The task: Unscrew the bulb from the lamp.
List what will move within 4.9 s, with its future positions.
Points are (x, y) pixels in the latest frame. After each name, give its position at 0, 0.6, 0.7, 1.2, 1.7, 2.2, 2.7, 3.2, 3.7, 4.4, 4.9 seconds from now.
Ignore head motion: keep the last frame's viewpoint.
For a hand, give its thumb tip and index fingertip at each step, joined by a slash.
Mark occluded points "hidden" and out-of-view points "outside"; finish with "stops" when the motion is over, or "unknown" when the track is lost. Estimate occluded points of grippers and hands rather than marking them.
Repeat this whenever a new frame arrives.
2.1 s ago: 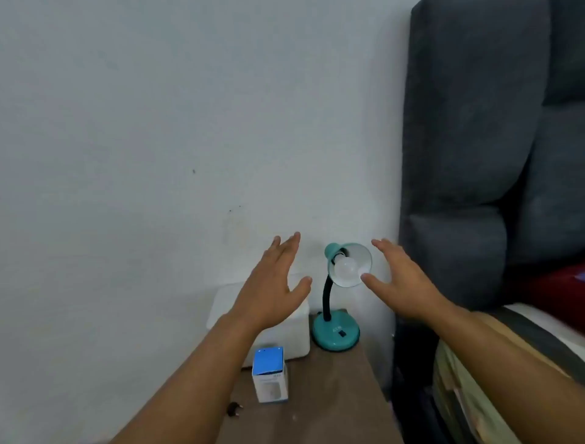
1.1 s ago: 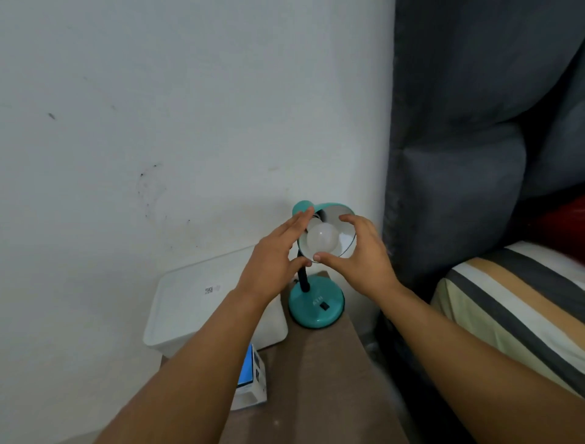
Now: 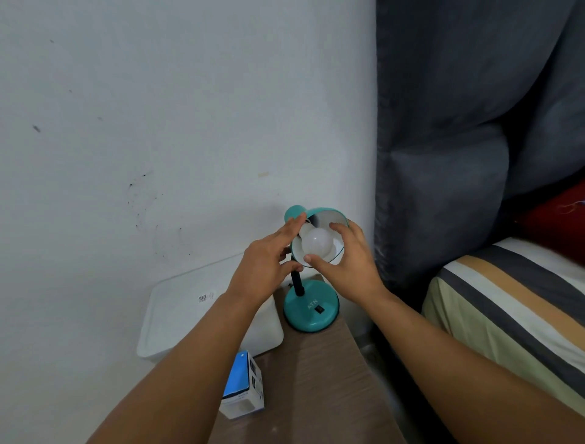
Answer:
white light bulb: (316, 241) (317, 241) (318, 241) (318, 241) (318, 241) (319, 242) (319, 242) (320, 243) (320, 243) (325, 243) (361, 298)
left hand: (302, 266)/(302, 214) (305, 265)/(303, 213) (304, 265)/(301, 213) (304, 265)/(302, 214) (304, 266)/(302, 214) (302, 265)/(303, 214) (303, 266)/(303, 215) (304, 266)/(306, 215) (303, 267)/(305, 215) (302, 268)/(300, 216) (299, 284)/(274, 241)
right hand: (306, 255)/(329, 224) (308, 253)/(326, 229) (311, 255)/(325, 225) (312, 257)/(325, 223) (308, 257)/(326, 226) (311, 257)/(326, 225) (316, 261)/(325, 225) (310, 259)/(327, 225) (309, 259)/(328, 224) (316, 262)/(332, 226) (353, 319)/(370, 279)

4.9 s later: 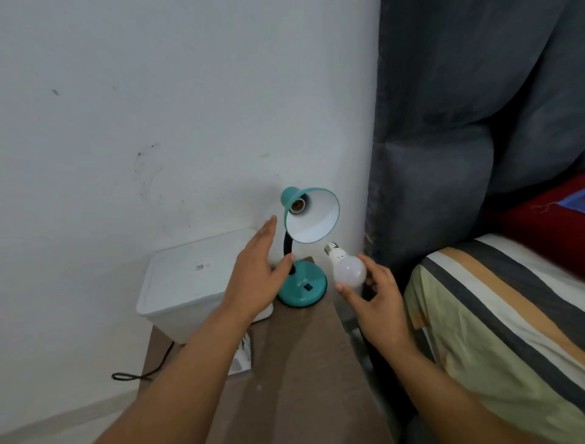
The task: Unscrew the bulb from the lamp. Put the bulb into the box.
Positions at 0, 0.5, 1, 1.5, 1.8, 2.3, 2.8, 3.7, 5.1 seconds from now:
white light bulb: (346, 268) (314, 326) (291, 318) stops
blue and white bulb carton: (241, 355) (241, 355) (241, 355) (241, 355) (241, 355) (241, 355) (233, 341) stops
left hand: (291, 253)/(272, 213) (299, 343)/(283, 314) (297, 352)/(276, 323) (297, 353)/(279, 323) (291, 370)/(278, 338) (222, 398)/(206, 375) (225, 356)/(194, 331) (218, 354)/(195, 320) (223, 353)/(192, 305)
right hand: (338, 287)/(356, 255) (310, 346)/(321, 316) (286, 332)/(299, 309) (284, 333)/(301, 299) (289, 342)/(311, 303) (258, 355)/(261, 327) (234, 341)/(237, 319) (232, 305)/(234, 305) (207, 345)/(231, 332)

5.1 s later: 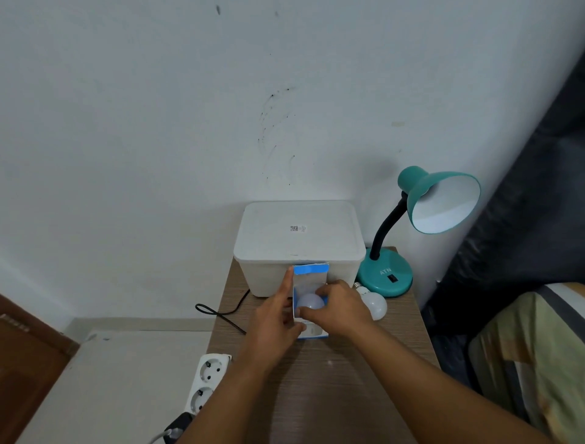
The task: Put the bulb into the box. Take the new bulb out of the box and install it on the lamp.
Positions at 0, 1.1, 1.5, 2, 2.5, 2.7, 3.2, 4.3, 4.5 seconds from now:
white light bulb: (311, 302) (336, 295) (365, 303) (369, 307) (404, 311) (437, 309) (489, 240) (446, 205) (449, 204)
blue and white bulb carton: (311, 311) (315, 314) (316, 314) (315, 312) (319, 313) (329, 316) (339, 312) stops
left hand: (304, 320)/(287, 265) (308, 319)/(286, 267) (306, 324)/(301, 279) (306, 323)/(302, 302) (314, 324)/(303, 297) (333, 310)/(326, 285) (421, 256)/(418, 203) (421, 227)/(441, 170) (423, 227)/(443, 170)
right hand: (295, 308)/(313, 302) (332, 296)/(342, 278) (367, 310)/(368, 287) (367, 313)/(373, 289) (405, 323)/(416, 289) (435, 323)/(448, 286) (465, 264)/(495, 226) (427, 214)/(458, 190) (428, 215)/(457, 187)

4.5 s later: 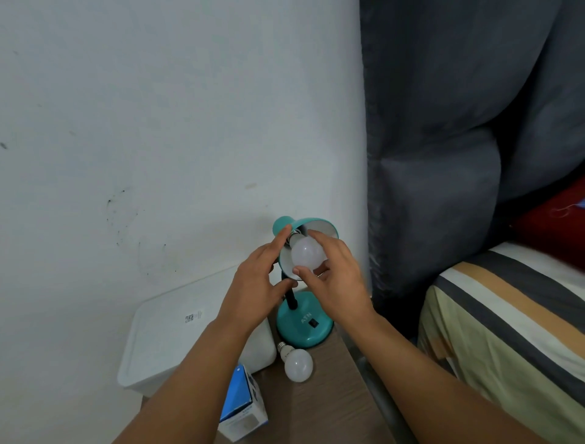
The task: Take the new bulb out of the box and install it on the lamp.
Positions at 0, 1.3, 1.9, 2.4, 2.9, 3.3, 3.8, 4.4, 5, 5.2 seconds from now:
right hand: (295, 267)/(312, 231) (297, 261)/(315, 234) (295, 263)/(322, 233) (298, 271)/(315, 236) (296, 274)/(313, 240) (297, 275)/(316, 240) (299, 266)/(321, 241) (297, 272)/(321, 235) (300, 266)/(319, 239) (302, 257)/(325, 237)

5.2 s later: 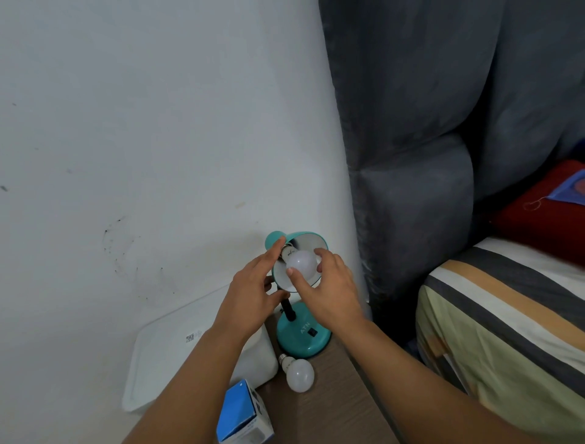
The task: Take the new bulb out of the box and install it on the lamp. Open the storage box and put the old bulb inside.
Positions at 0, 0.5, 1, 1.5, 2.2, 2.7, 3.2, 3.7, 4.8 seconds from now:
white storage box lid: (196, 342) (196, 342) (196, 342) (196, 342) (196, 342) (196, 342) (196, 342) (196, 342) (185, 332)
left hand: (290, 289)/(282, 235) (290, 289)/(282, 236) (290, 290)/(281, 236) (291, 290)/(282, 237) (289, 289)/(282, 237) (291, 292)/(278, 236) (243, 329)/(227, 292) (167, 386)/(120, 363) (152, 399)/(97, 366)
right hand: (293, 269)/(314, 247) (289, 282)/(314, 247) (292, 274)/(309, 255) (294, 263)/(310, 257) (294, 264)/(309, 261) (292, 268)/(310, 257) (282, 329)/(280, 309) (224, 373)/(243, 306) (210, 370)/(241, 293)

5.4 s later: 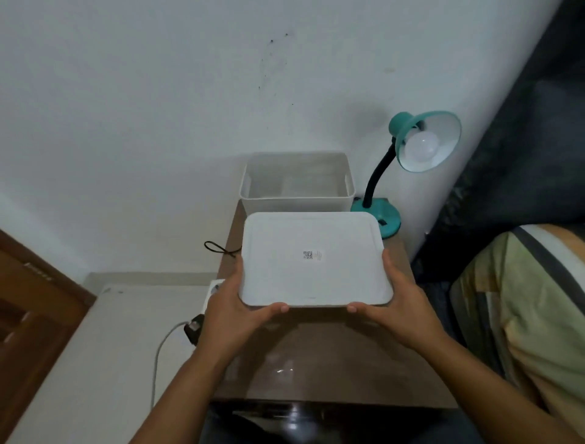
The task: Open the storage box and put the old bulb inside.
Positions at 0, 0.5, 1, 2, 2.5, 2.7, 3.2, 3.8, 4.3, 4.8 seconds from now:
white light bulb: (361, 241) (361, 241) (361, 241) (361, 241) (361, 242) (365, 238) (337, 172) (333, 183) stops
white storage box lid: (314, 257) (327, 319) (320, 328) stops
left hand: (289, 305)/(251, 249) (300, 379)/(265, 326) (294, 371)/(256, 329) (274, 214)/(249, 188) (271, 197)/(256, 184) (269, 197)/(242, 179) (267, 196)/(241, 179) (268, 198)/(241, 180) (260, 212)/(240, 190) (292, 348)/(264, 306)
right hand: (348, 303)/(383, 244) (363, 377)/(399, 307) (352, 375)/(386, 316) (360, 254)/(371, 229) (354, 243)/(362, 229) (363, 246)/(369, 225) (334, 178)/(342, 162) (327, 186)/(334, 173) (358, 215)/(363, 195) (368, 325)/(376, 293)

